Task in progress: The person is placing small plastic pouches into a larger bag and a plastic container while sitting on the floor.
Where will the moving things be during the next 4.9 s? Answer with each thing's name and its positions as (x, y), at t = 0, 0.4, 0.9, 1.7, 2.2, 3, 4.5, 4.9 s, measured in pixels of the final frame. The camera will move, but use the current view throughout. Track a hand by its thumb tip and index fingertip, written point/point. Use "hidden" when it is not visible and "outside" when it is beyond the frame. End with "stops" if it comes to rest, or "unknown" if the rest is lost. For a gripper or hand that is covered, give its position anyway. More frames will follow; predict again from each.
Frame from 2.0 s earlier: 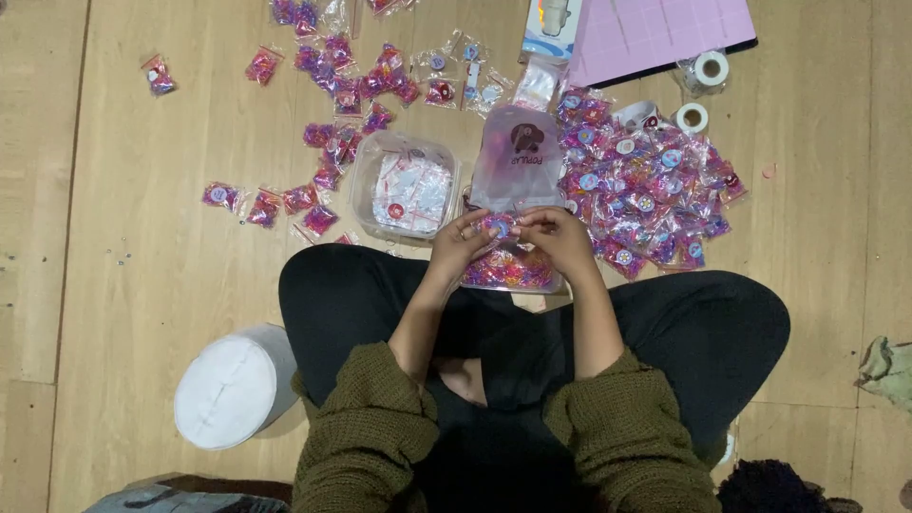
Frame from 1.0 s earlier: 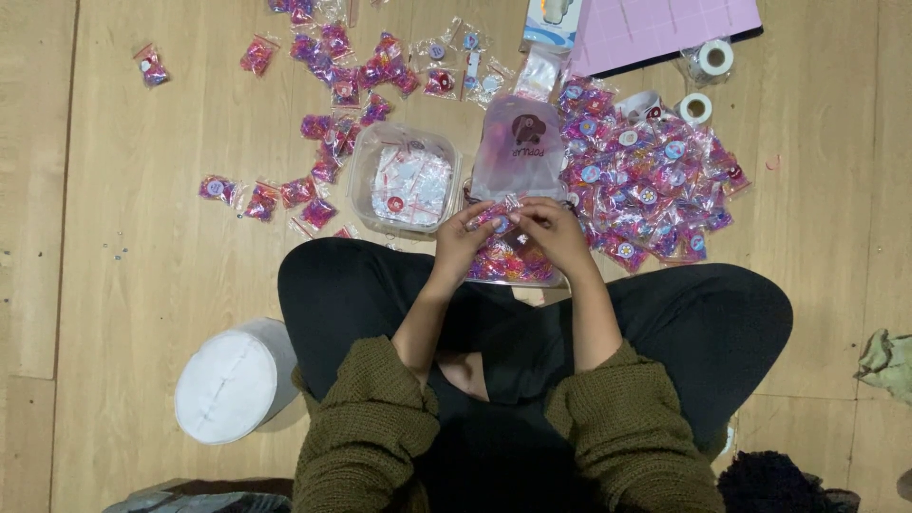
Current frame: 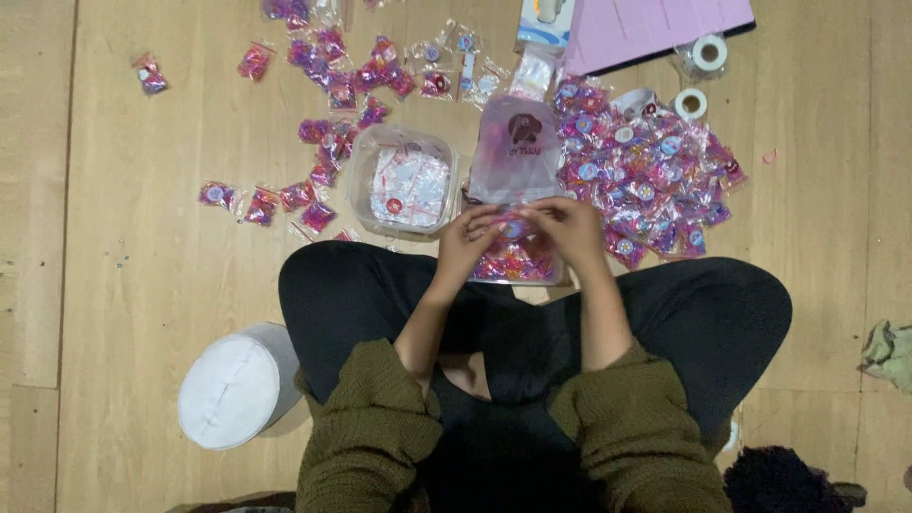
small zip pouch of colorful bands with blue sticker: (514, 225) (609, 140) hidden hidden hidden hidden hidden hidden
small clear zip pouch with red sticker: (395, 204) (395, 204) (410, 214) (437, 233) (502, 259) (489, 269) (498, 242) (498, 240)
left hand: (509, 229)/(496, 204) (352, 194)/(347, 185) (382, 205)/(388, 193) (446, 230)/(447, 220) (491, 258)/(500, 252) (497, 279)/(493, 271) (493, 251)/(498, 224) (491, 248)/(496, 228)
right hand: (523, 217)/(527, 207) (632, 135)/(634, 126) (622, 136)/(633, 128) (541, 223)/(539, 210) (513, 268)/(508, 255) (492, 280)/(495, 277) (494, 256)/(516, 197) (485, 252)/(497, 220)

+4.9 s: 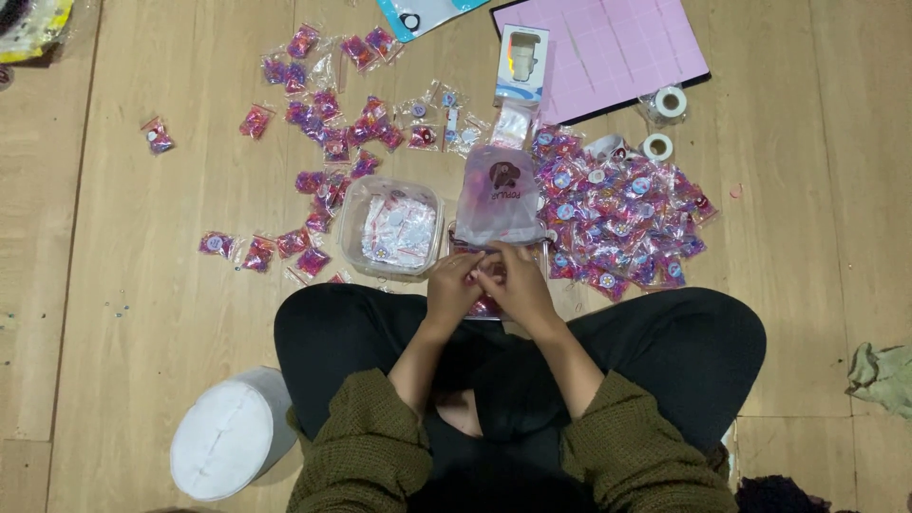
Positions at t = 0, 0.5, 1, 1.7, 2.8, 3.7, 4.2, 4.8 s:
left hand: (482, 274)/(485, 255) (498, 285)/(496, 265) (493, 287)/(494, 270) (492, 281)/(488, 254) (496, 272)/(488, 244) (500, 270)/(489, 242) (497, 269)/(492, 242) (501, 278)/(500, 251)
right hand: (476, 277)/(487, 247) (484, 274)/(481, 282) (487, 273)/(481, 273) (483, 269)/(481, 268) (488, 311)/(492, 280) (496, 291)/(499, 290) (511, 259)/(507, 248) (505, 268)/(500, 258)

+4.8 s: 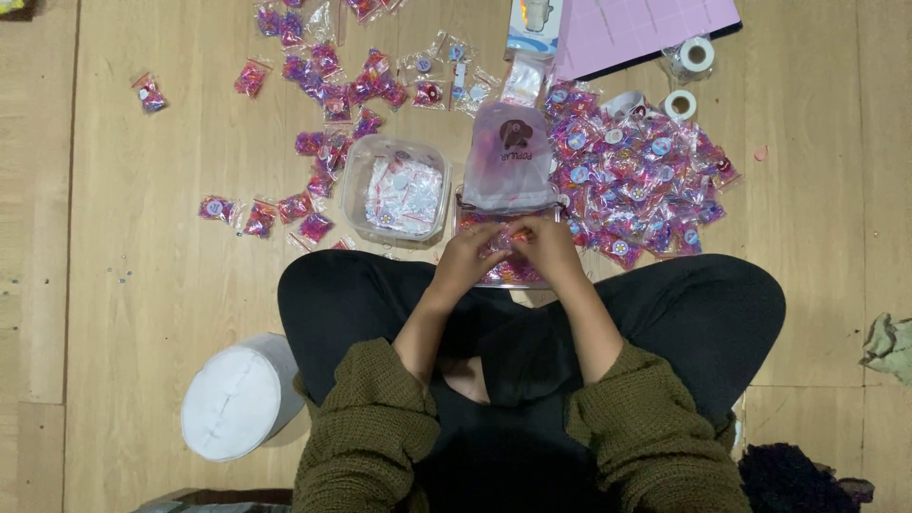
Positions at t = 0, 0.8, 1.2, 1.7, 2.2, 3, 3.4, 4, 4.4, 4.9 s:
right hand: (511, 245)/(506, 234) (518, 237)/(523, 231) (501, 251)/(512, 236) (515, 247)/(512, 239) (508, 246)/(507, 236) (518, 257)/(522, 248) (512, 261)/(515, 266) (526, 249)/(523, 243) (518, 231)/(522, 217) (506, 237)/(507, 230)

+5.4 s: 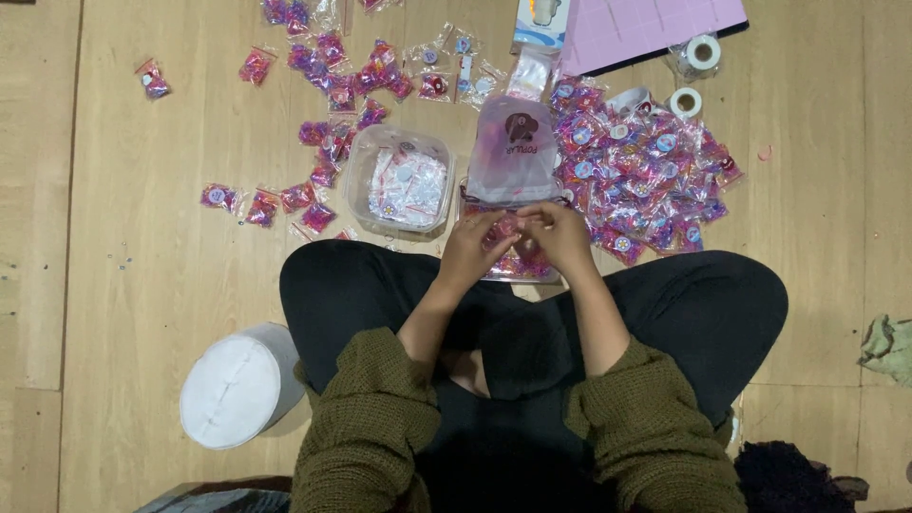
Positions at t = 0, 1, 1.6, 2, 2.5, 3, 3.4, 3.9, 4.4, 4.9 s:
small clear zip pouch with red sticker: (503, 229) (506, 217) (495, 214) (497, 212) (495, 216) (491, 220) (494, 225) (495, 221) (494, 241) (496, 239)
left hand: (514, 242)/(507, 214) (504, 214)/(497, 198) (496, 211)/(482, 191) (502, 213)/(486, 192) (507, 218)/(501, 197) (500, 221)/(495, 204) (502, 223)/(498, 211) (498, 226)/(492, 206) (527, 258)/(517, 215) (511, 248)/(509, 219)
right hand: (524, 230)/(515, 216) (524, 213)/(518, 219) (512, 214)/(507, 216) (509, 215)/(507, 214) (512, 216)/(511, 214) (505, 219)/(499, 228) (506, 220)/(501, 234) (514, 214)/(508, 233) (504, 236)/(506, 246) (521, 236)/(519, 234)

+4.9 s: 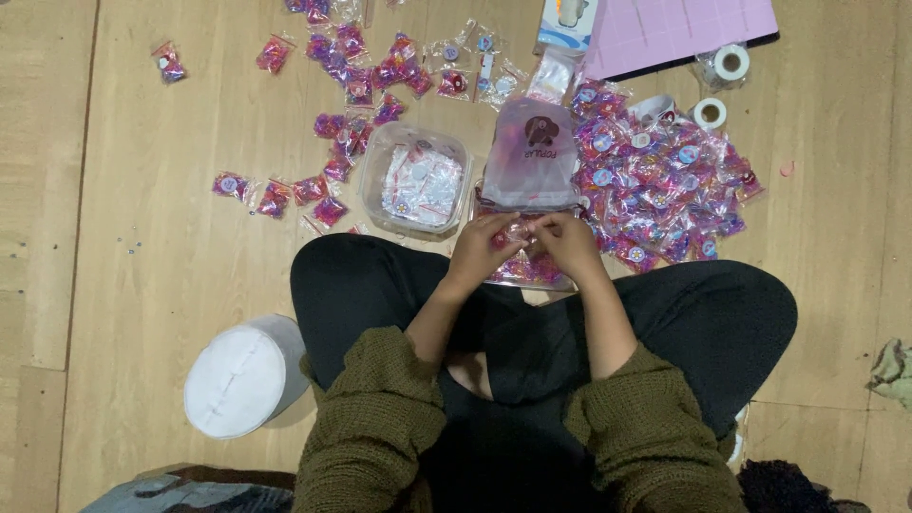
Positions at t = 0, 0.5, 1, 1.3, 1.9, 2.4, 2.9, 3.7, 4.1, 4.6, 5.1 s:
small clear zip pouch with red sticker: (507, 237) (509, 235) (511, 230) (514, 229) (512, 230) (517, 231) (516, 230) (514, 217) (510, 215) (508, 215) (500, 221)
left hand: (522, 246)/(522, 217) (526, 249)/(525, 210) (526, 246)/(524, 210) (528, 248)/(525, 210) (528, 246)/(524, 210) (528, 252)/(527, 214) (527, 248)/(527, 213) (509, 212)/(511, 200) (517, 219)/(514, 200) (514, 218)/(510, 199) (509, 219)/(500, 213)
right hand: (532, 235)/(531, 233) (530, 265)/(531, 267) (543, 230)/(549, 216) (531, 221)/(538, 208) (528, 232)/(524, 224) (541, 236)/(537, 213) (520, 239)/(517, 247) (542, 213)/(536, 221) (526, 209)/(520, 222) (526, 206)/(522, 215) (514, 262)/(514, 245)

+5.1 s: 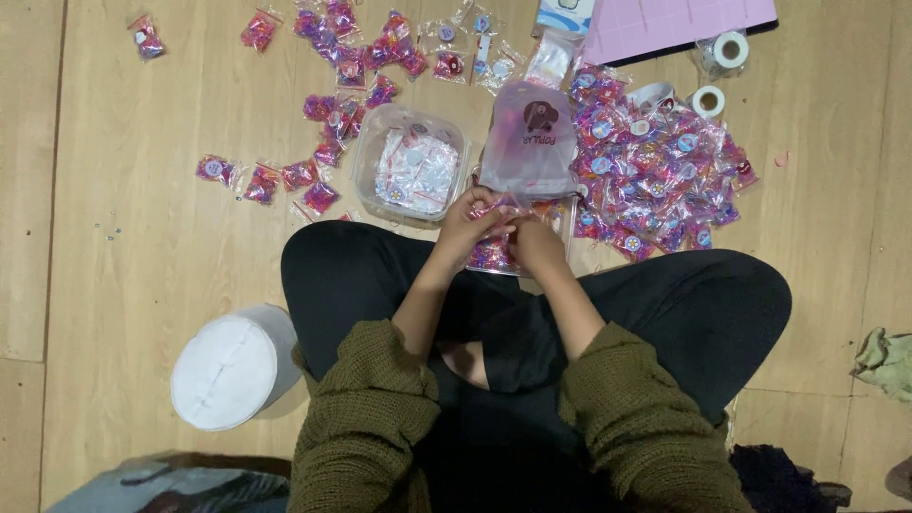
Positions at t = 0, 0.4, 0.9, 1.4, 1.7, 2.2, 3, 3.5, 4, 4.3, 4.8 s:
small clear zip pouch with red sticker: (496, 208) (507, 209) (600, 157) hidden hidden hidden hidden hidden hidden hidden hidden
small clear zip pouch with dark red sticker: hidden hidden hidden hidden hidden hidden (413, 138) (381, 121) (430, 141) (476, 174) (483, 172)
left hand: (505, 207)/(496, 200) (508, 212)/(500, 194) (475, 199)/(467, 172) (405, 163)/(407, 147) (424, 184)/(419, 147) (435, 185)/(436, 166) (415, 149)/(423, 151) (389, 129)/(397, 146) (436, 157)/(426, 130) (469, 184)/(469, 157) (471, 192)/(461, 155)
right hand: (508, 250)/(508, 233) (557, 191)/(540, 194) (627, 160)/(626, 157) (666, 152)/(671, 152) (675, 137)/(680, 141) (682, 142)/(687, 143) (694, 162)/(700, 158) (651, 168)/(655, 166) (538, 187)/(536, 179) (499, 194)/(497, 183) (508, 191)/(505, 188)

